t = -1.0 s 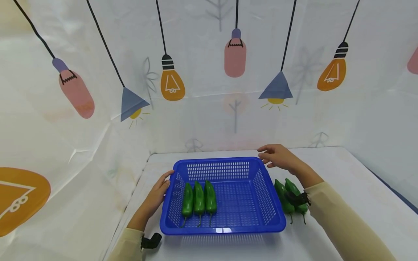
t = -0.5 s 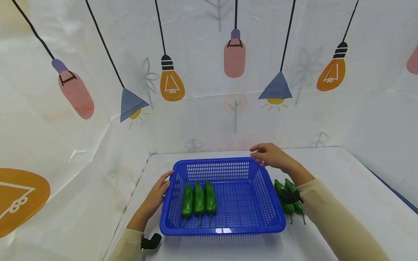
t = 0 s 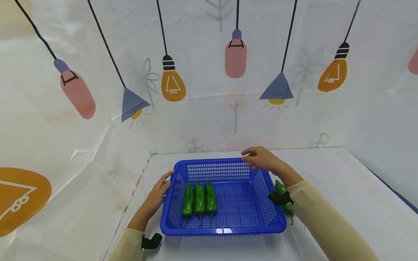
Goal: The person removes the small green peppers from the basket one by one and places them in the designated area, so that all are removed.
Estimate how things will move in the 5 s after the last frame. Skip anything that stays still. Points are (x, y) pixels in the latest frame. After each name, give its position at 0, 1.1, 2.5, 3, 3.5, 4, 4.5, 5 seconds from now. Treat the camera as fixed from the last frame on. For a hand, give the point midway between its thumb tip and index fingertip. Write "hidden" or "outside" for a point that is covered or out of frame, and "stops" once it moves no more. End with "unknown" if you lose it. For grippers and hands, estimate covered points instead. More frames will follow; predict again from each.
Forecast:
right hand: (243, 158) (229, 169) (213, 184) (211, 187) (209, 192) (209, 191) (210, 187) (212, 186)

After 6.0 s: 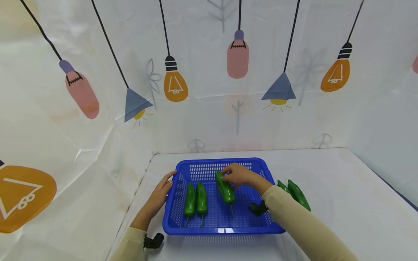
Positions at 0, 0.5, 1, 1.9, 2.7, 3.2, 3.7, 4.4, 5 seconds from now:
small green pepper: (225, 188) (232, 186) (239, 184) (248, 181) (257, 177) (265, 173) (274, 172) (286, 175) (296, 178)
right hand: (222, 180) (229, 177) (236, 175) (246, 171) (256, 166) (266, 163) (274, 162) (286, 165) (297, 167)

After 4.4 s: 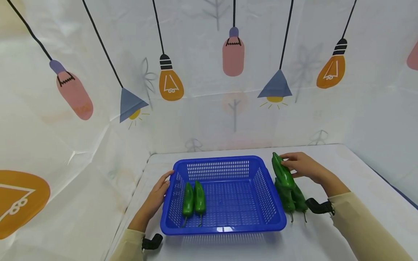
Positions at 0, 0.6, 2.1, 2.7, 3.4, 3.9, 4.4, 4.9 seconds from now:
small green pepper: (283, 173) (293, 175) (310, 190) (310, 194) stops
right hand: (283, 162) (294, 164) (311, 180) (311, 185) (310, 187) (310, 181) (303, 175) (299, 174)

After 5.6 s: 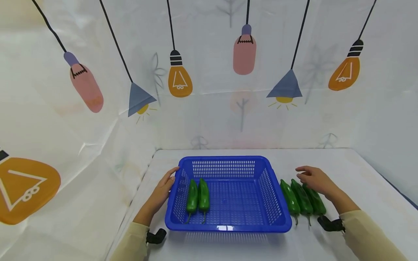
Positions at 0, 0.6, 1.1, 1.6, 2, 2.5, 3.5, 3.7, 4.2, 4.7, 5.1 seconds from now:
right hand: (300, 175) (293, 169) (286, 166) (278, 162) (273, 159) (262, 158) (243, 161) (239, 162) (229, 166) (219, 173) (214, 178)

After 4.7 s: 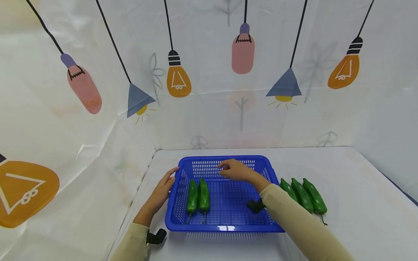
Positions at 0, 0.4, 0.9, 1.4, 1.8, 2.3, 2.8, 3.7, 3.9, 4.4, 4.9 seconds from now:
small green pepper: (204, 196) (204, 196) (204, 196) (204, 196) (204, 197) (204, 196) (206, 195) (215, 188) (219, 187) (227, 184) (235, 181)
right hand: (219, 173) (214, 178) (209, 183) (207, 187) (205, 188) (203, 187) (203, 188) (213, 180) (216, 179) (224, 175) (232, 171)

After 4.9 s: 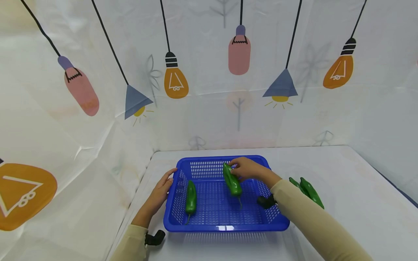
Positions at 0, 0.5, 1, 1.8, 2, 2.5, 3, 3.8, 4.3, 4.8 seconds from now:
small green pepper: (233, 181) (240, 178) (249, 175) (263, 171) (266, 172) (275, 173) (284, 175) (299, 181) (310, 179) (318, 182)
right hand: (230, 172) (239, 168) (248, 164) (263, 161) (266, 161) (275, 162) (285, 165) (300, 171) (311, 170) (321, 173)

